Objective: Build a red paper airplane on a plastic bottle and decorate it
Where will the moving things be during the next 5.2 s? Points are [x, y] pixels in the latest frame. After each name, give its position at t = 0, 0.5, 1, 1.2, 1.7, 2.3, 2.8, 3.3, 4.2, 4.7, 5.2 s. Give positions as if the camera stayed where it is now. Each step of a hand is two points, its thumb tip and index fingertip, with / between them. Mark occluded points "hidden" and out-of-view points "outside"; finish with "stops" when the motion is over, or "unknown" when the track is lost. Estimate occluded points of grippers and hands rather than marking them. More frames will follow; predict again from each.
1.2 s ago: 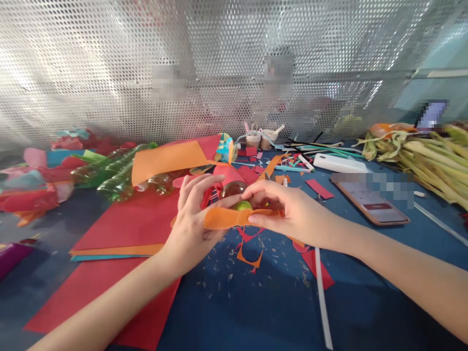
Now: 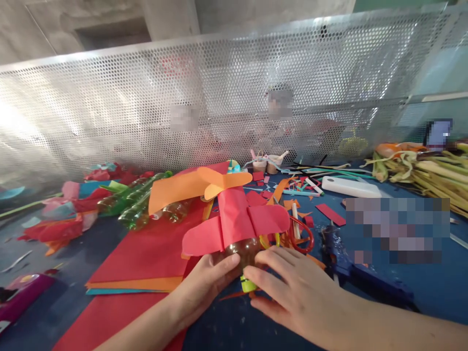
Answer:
plastic bottle airplane with red paper wings: [236, 220] [239, 223] [237, 223] [238, 223] [237, 223] [262, 188] [260, 194] stops
orange paper propeller: [247, 293] [247, 297] [242, 297] [242, 296] [262, 298] [276, 243] [274, 247] [276, 254] [278, 251] [280, 258] [282, 256]
left hand: [240, 255]/[250, 242] [248, 263]/[253, 241] [240, 251]/[253, 246] [241, 253]/[247, 233] [244, 257]/[250, 233] [224, 195]/[223, 188] [238, 189]/[242, 191] [238, 183]/[237, 179] [244, 195]/[249, 194] [240, 187]/[237, 190] [235, 187]/[241, 185]
right hand: [254, 293]/[246, 275] [252, 296]/[249, 279] [255, 292]/[247, 283] [253, 302]/[243, 284] [260, 260]/[257, 265] [272, 216]/[262, 203] [270, 222]/[262, 208] [269, 218]/[261, 210] [269, 226]/[265, 213] [268, 227]/[267, 218] [271, 221]/[267, 216]

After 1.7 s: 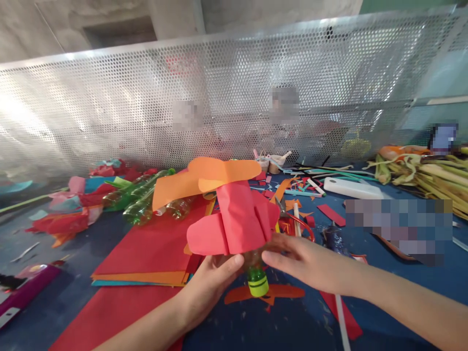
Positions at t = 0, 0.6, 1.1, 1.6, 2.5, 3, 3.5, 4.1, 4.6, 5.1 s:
plastic bottle airplane with red paper wings: [240, 219] [265, 186] [263, 192] [260, 192] [263, 191] [260, 193] [262, 191] [263, 188] [263, 188] [265, 185]
orange paper propeller: [263, 292] [277, 241] [276, 243] [278, 250] [280, 247] [282, 254] [283, 252] [285, 250] [285, 249] [286, 244]
left hand: [246, 252]/[252, 230] [228, 191]/[227, 185] [242, 186]/[245, 189] [242, 180]/[241, 177] [247, 192]/[252, 191] [244, 184]/[241, 187] [239, 185]/[244, 182] [239, 183]/[240, 180] [239, 182]/[237, 176] [226, 173]/[229, 169]
right hand: [261, 255]/[258, 261] [274, 213]/[265, 201] [273, 219]/[265, 206] [271, 215]/[263, 208] [271, 223]/[268, 211] [271, 223]/[269, 215] [273, 218]/[269, 213] [274, 214]/[272, 213] [275, 216]/[279, 217] [277, 210]/[280, 212]

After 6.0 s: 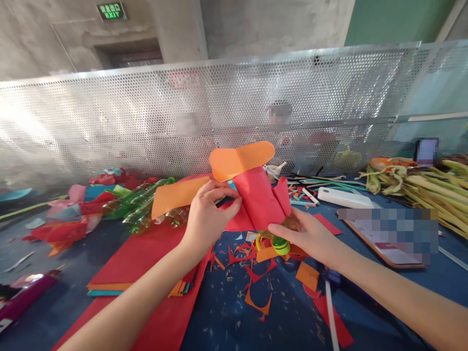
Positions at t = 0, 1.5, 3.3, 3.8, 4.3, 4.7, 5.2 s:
plastic bottle airplane with red paper wings: [258, 199] [258, 199] [274, 187] [272, 186] [275, 188] [273, 187] [272, 188]
orange paper propeller: [279, 252] [279, 253] [310, 192] [310, 192] [308, 196] [307, 195] [307, 190]
right hand: [269, 227]/[267, 217] [267, 228]/[285, 230] [286, 178]/[284, 178] [284, 183]/[283, 180] [289, 185]/[286, 182] [289, 185]/[287, 180] [296, 208]/[291, 209]

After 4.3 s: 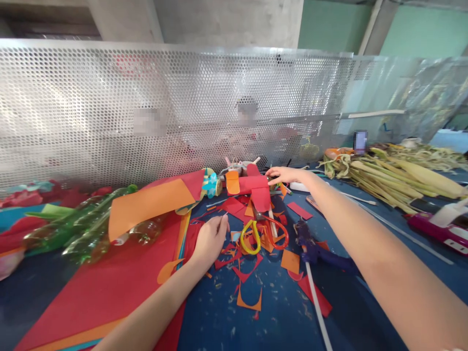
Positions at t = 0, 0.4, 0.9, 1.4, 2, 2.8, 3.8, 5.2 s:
wide red paper strip: [236, 209] [236, 209] [236, 209] [238, 212] [224, 206] [257, 212] [279, 200] [274, 244]
right hand: [265, 180]/[262, 178] [265, 181]/[263, 176] [275, 202]/[271, 203] [284, 203]/[280, 206] [283, 204]/[282, 208] [275, 214]/[270, 213] [288, 196]/[282, 192] [279, 231]/[272, 242]

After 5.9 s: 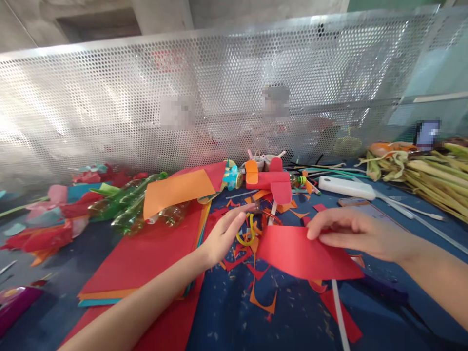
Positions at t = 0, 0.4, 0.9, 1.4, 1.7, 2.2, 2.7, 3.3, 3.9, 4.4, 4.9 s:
wide red paper strip: [307, 253] [295, 263] [258, 270] [259, 273] [257, 275] [260, 274] [260, 275] [261, 273] [254, 275] [254, 275] [261, 271]
left hand: [252, 217]/[255, 208] [260, 262]/[263, 258] [230, 266]/[237, 263] [219, 268]/[243, 266] [218, 275]/[240, 271] [217, 273]/[241, 271] [221, 271]/[240, 269] [221, 281]/[238, 274] [221, 280]/[242, 268] [220, 279]/[245, 269] [221, 277]/[256, 265]
right hand: [314, 234]/[303, 239] [311, 243]/[297, 237] [292, 262]/[279, 254] [299, 259]/[281, 267] [303, 259]/[281, 268] [303, 260]/[285, 270] [302, 260]/[286, 270] [302, 269]/[292, 273] [267, 282]/[251, 264] [272, 279]/[261, 269] [297, 264]/[291, 274]

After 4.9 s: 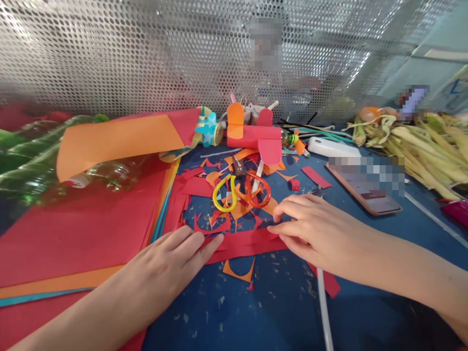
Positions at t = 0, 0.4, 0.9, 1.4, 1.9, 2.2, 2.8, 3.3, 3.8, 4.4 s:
wide red paper strip: [241, 244] [244, 242] [235, 246] [227, 251] [227, 252] [230, 250] [228, 223] [221, 170] [237, 167] [263, 203]
left hand: [187, 260]/[237, 240] [182, 259]/[237, 242] [183, 257]/[217, 243] [173, 256]/[189, 252] [152, 258]/[158, 263] [191, 269]/[207, 222] [184, 216]/[187, 197] [194, 239]/[212, 200] [251, 159]/[248, 159] [261, 169]/[260, 181]
right hand: [282, 231]/[275, 241] [308, 228]/[309, 240] [263, 244]/[250, 235] [269, 238]/[253, 236] [272, 240]/[253, 236] [269, 232]/[252, 230] [283, 203]/[280, 207] [287, 191]/[280, 188] [284, 226]/[276, 209] [275, 206]/[288, 214]

